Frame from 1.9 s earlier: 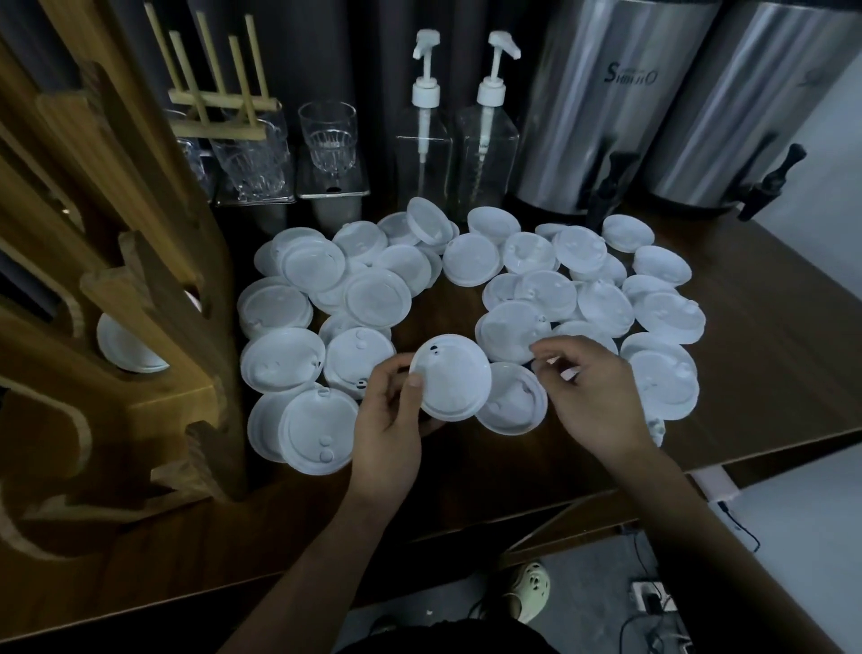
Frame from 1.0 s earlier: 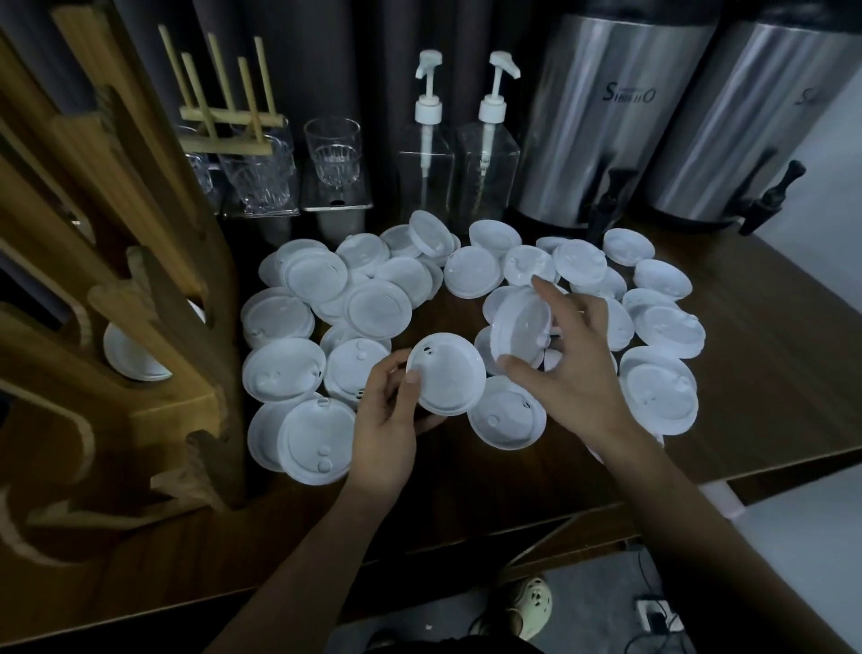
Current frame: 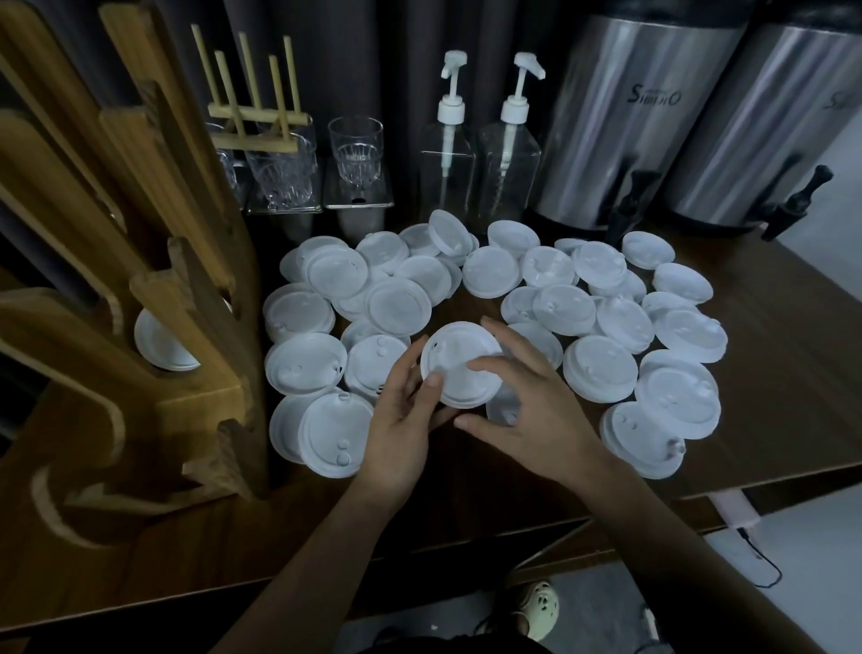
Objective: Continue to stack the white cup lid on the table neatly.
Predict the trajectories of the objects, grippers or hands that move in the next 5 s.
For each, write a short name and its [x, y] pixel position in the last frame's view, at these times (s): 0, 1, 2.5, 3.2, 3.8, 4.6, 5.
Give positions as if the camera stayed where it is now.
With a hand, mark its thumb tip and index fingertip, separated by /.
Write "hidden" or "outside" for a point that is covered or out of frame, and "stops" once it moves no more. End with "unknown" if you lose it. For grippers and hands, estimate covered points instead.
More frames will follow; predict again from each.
stack of white cup lids: [461, 367] [459, 368] [459, 377] [468, 386] [464, 369] stops
white cup lid: [502, 406] [525, 406] [462, 365] [472, 374] hidden hidden hidden
white cup lid: [537, 344] [537, 344] [537, 344] [537, 344] [525, 342] [483, 322] [473, 352]
left hand: [434, 372]/[432, 339] [420, 365]/[427, 335] [448, 383]/[435, 348] [428, 370]/[444, 345] [434, 376]/[428, 341] [436, 368]/[429, 333] [438, 364]/[438, 336]
right hand: [457, 420]/[467, 366] [551, 388]/[541, 370] [476, 363]/[481, 335] [478, 389]/[450, 337] [539, 390]/[528, 361] [494, 372]/[494, 368] [463, 411]/[472, 399]

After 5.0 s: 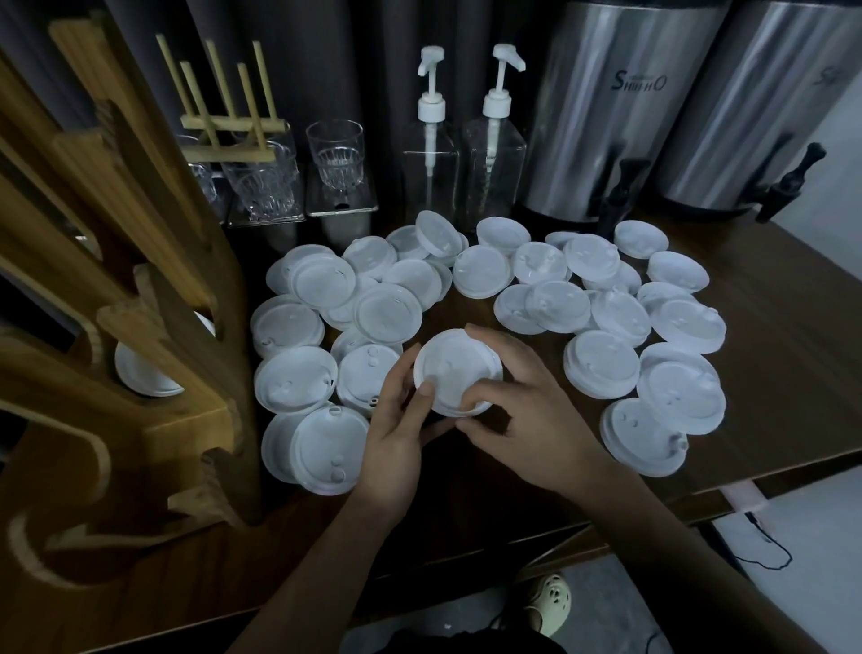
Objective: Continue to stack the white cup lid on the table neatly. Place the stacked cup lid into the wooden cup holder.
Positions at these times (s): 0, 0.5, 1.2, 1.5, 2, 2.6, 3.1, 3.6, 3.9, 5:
stack of white cup lids: [457, 376] [478, 391] [462, 375] [463, 373] [475, 379] [475, 384] [485, 343] [414, 271] [267, 224] [163, 308]
white cup lid: [458, 371] [480, 390] [463, 373] [464, 373] hidden hidden hidden hidden hidden hidden
left hand: [430, 374]/[428, 344] [440, 385]/[449, 360] [468, 414]/[437, 352] [463, 402]/[437, 350] [444, 391]/[443, 356] [434, 376]/[444, 362] [448, 342]/[455, 320] [348, 255]/[367, 226] [117, 176]/[156, 141] [41, 305]/[56, 298]
right hand: [459, 420]/[467, 407] [482, 352]/[473, 310] [492, 372]/[495, 331] [489, 382]/[493, 341] [490, 350]/[495, 341] [486, 360]/[477, 353] [504, 322]/[499, 306] [449, 261]/[458, 230] [331, 180]/[309, 174] [163, 268]/[169, 272]

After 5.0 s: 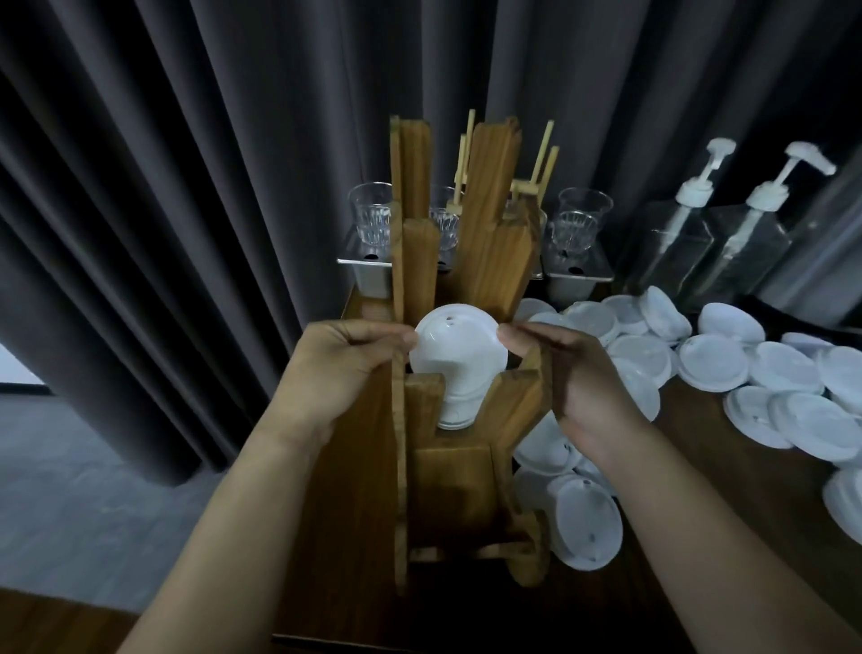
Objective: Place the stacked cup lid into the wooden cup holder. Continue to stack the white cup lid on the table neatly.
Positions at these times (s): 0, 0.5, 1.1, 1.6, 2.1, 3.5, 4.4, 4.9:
stack of white cup lids: [458, 351] [457, 374] stops
stack of white cup lids: [846, 502] [846, 502] [846, 502] [846, 502] [846, 502] [819, 494] [781, 481] [803, 500]
left hand: [407, 341]/[415, 337] [415, 370]/[423, 370] [414, 374]/[420, 373] [396, 330]/[404, 347] [516, 255]/[521, 247] outside [845, 509]/[832, 495] outside
right hand: [500, 328]/[494, 329] [484, 350]/[493, 362] [485, 363]/[490, 366] [502, 324]/[495, 338] [601, 270]/[591, 269] outside outside outside

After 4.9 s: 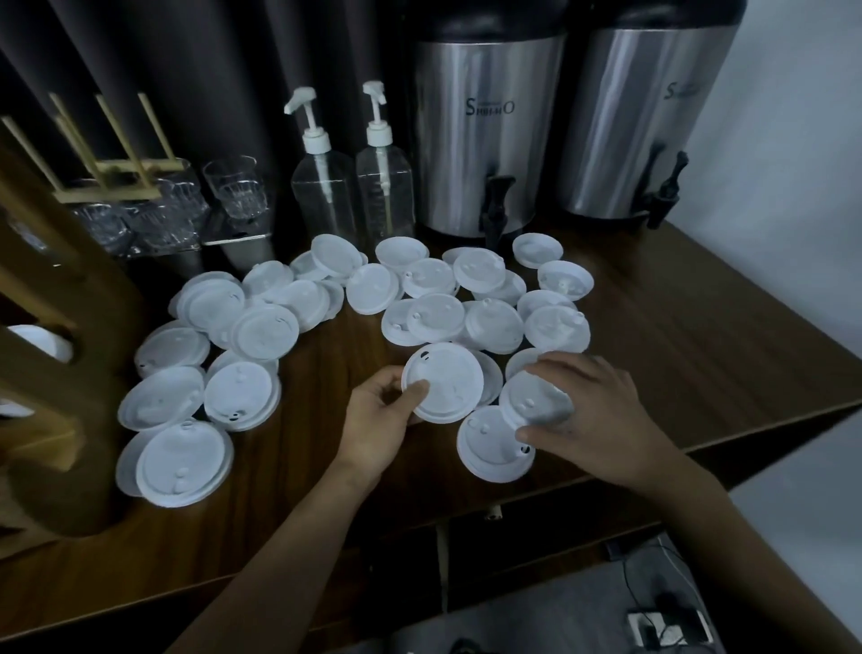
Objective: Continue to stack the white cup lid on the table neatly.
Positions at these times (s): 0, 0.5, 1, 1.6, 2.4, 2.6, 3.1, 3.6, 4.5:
stack of white cup lids: [442, 382] [434, 381] [419, 374] [428, 371] [436, 382] [442, 388] [409, 372] [377, 363] [389, 387]
white cup lid: [536, 401] [529, 377] [452, 371] [433, 369] hidden hidden hidden hidden hidden
white cup lid: [494, 444] [494, 444] [494, 444] [494, 444] [494, 438] [493, 436] [495, 421] [435, 376] [396, 392]
left hand: [425, 384]/[427, 378] [418, 385]/[417, 372] [408, 380]/[401, 352] [408, 390]/[398, 347] [404, 379]/[413, 352] [410, 384]/[419, 359] [381, 380]/[381, 353] [358, 377]/[348, 345] [354, 388]/[361, 362]
right hand: [523, 431]/[521, 367] [513, 410]/[542, 327] [444, 411]/[472, 342] [418, 415]/[442, 319] [478, 441]/[481, 385] [476, 466]/[481, 398] [475, 459]/[484, 379] [413, 406]/[451, 343] [367, 433]/[393, 381]

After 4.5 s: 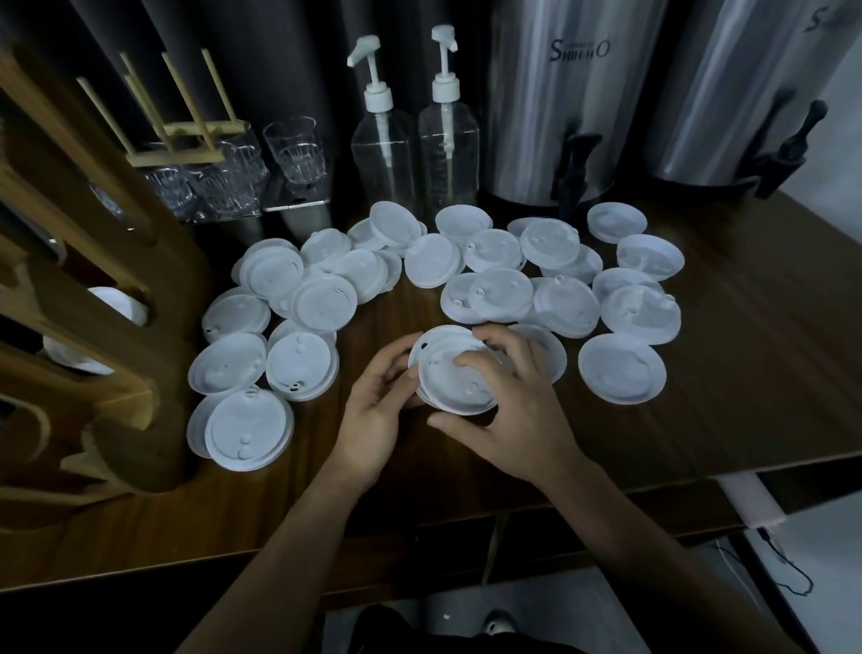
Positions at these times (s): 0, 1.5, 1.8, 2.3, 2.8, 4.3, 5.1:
white cup lid: [537, 353] [537, 353] [529, 355] [522, 355] [474, 348] [460, 366] [447, 360]
left hand: [416, 367]/[424, 339] [412, 364]/[426, 340] [410, 363]/[423, 342] [412, 364]/[418, 341] [423, 384]/[415, 339] [424, 371]/[428, 341] [410, 360]/[416, 339]
right hand: [430, 416]/[457, 362] [482, 386]/[492, 358] [525, 391]/[534, 371] [524, 382]/[527, 372] [458, 384]/[470, 385] [435, 411]/[445, 349] [417, 396]/[436, 347]

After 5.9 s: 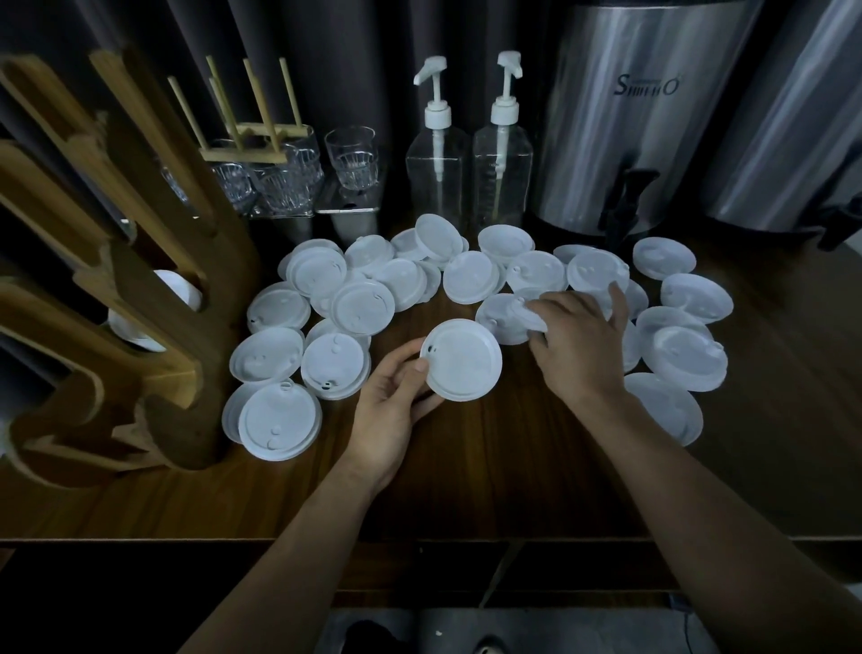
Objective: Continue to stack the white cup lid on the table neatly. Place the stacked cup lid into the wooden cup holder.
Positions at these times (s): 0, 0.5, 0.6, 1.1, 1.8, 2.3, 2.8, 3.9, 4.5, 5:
stack of white cup lids: [461, 359] [457, 358] [454, 360] [470, 374] [465, 379] [466, 378] [463, 374] [172, 208] [25, 186] [84, 235]
white cup lid: [545, 316] [513, 318] [502, 339] [474, 371] [465, 379] hidden hidden hidden hidden hidden
left hand: [421, 365]/[427, 346] [419, 362]/[426, 341] [418, 359]/[426, 341] [424, 363]/[439, 344] [432, 360]/[442, 341] [434, 364]/[441, 344] [423, 357]/[440, 343] [99, 200]/[109, 164] outside [26, 233]/[43, 228]
right hand: [539, 331]/[535, 305] [541, 299]/[541, 279] [522, 315]/[530, 302] [487, 346]/[492, 337] [477, 342]/[469, 325] [481, 341]/[480, 332] [475, 342]/[465, 331] [204, 175]/[203, 161] [82, 169]/[95, 154] [116, 220]/[132, 216]

